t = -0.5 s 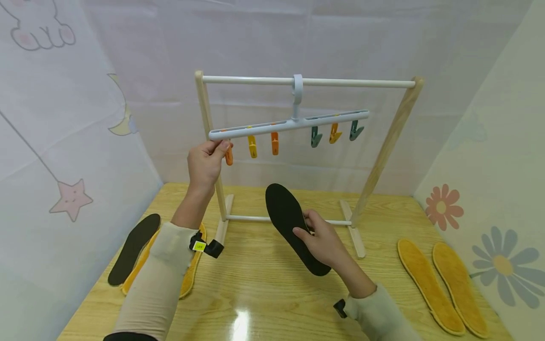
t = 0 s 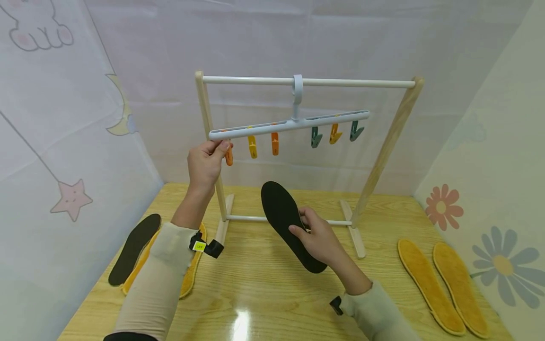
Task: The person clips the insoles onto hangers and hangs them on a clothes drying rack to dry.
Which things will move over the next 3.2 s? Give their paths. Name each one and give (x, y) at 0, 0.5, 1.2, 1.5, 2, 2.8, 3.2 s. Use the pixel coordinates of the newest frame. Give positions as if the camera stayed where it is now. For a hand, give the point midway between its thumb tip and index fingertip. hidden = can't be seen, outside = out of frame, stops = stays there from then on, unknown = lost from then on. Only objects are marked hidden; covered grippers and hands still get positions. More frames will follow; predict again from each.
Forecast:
black insole: (291, 226) (285, 224) (274, 220) (269, 218) (263, 214) (257, 208) (254, 206)
right hand: (296, 222) (290, 221) (280, 218) (274, 215) (269, 211) (262, 205) (258, 203)

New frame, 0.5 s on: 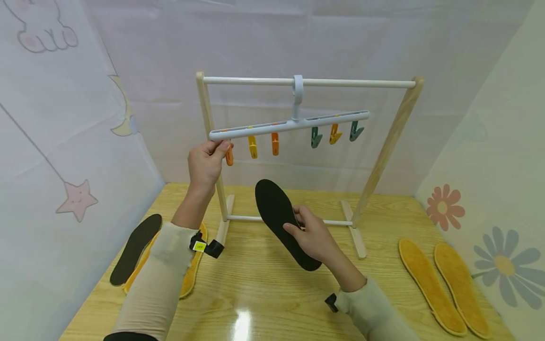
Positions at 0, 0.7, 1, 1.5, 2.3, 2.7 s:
black insole: (285, 224) (275, 219) (269, 218) (264, 214) (257, 208) (254, 205)
right hand: (290, 220) (280, 217) (274, 215) (269, 211) (262, 205) (259, 203)

